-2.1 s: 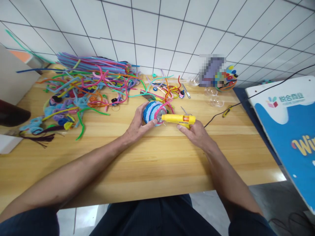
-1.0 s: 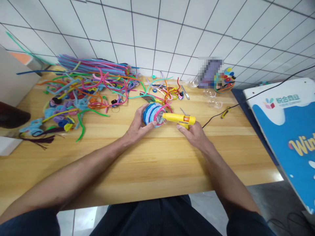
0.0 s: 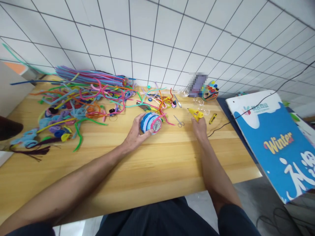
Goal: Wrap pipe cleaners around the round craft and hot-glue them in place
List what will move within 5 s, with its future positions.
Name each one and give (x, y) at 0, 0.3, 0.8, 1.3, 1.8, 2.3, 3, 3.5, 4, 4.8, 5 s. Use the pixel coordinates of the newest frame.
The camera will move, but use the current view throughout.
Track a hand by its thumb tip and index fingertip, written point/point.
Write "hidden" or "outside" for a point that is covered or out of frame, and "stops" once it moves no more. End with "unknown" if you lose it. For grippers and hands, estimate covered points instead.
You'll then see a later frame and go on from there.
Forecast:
right hand: (191, 116)/(192, 117) (194, 115)/(200, 111) (152, 122)/(153, 120) (154, 121)/(155, 123) (153, 122)/(155, 123) (153, 123)/(156, 122) (152, 124)/(155, 122) (153, 124)/(155, 124) stops

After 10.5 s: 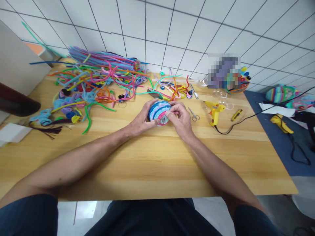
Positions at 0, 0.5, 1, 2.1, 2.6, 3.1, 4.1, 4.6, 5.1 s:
left hand: (160, 123)/(158, 100) (162, 125)/(160, 101) (163, 126)/(161, 101) (164, 124)/(160, 99) (165, 126)/(163, 102) (166, 127)/(162, 101) (164, 126)/(162, 101) (164, 126)/(162, 101) (167, 130)/(163, 101)

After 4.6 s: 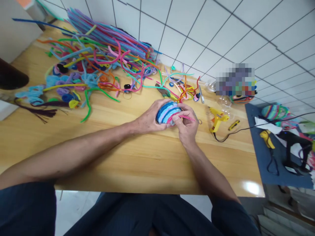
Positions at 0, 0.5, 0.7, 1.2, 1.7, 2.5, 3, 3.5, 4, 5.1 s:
left hand: (169, 127)/(172, 101) (171, 131)/(172, 101) (171, 130)/(172, 102) (170, 126)/(171, 102) (170, 124)/(169, 102) (169, 123)/(168, 103) (168, 123)/(167, 103) (168, 123)/(167, 103) (169, 123)/(166, 103) (165, 125)/(168, 100)

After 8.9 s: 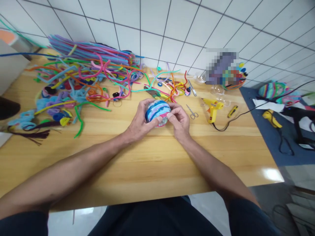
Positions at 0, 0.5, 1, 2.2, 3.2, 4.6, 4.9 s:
yellow hot glue gun: (213, 107) (213, 107) (213, 107) (213, 107) hidden (180, 128) (182, 127)
left hand: (162, 120)/(154, 101) (164, 121)/(153, 103) (162, 119)/(153, 103) (159, 126)/(155, 100) (163, 122)/(156, 98) (159, 123)/(154, 97) (160, 123)/(154, 98)

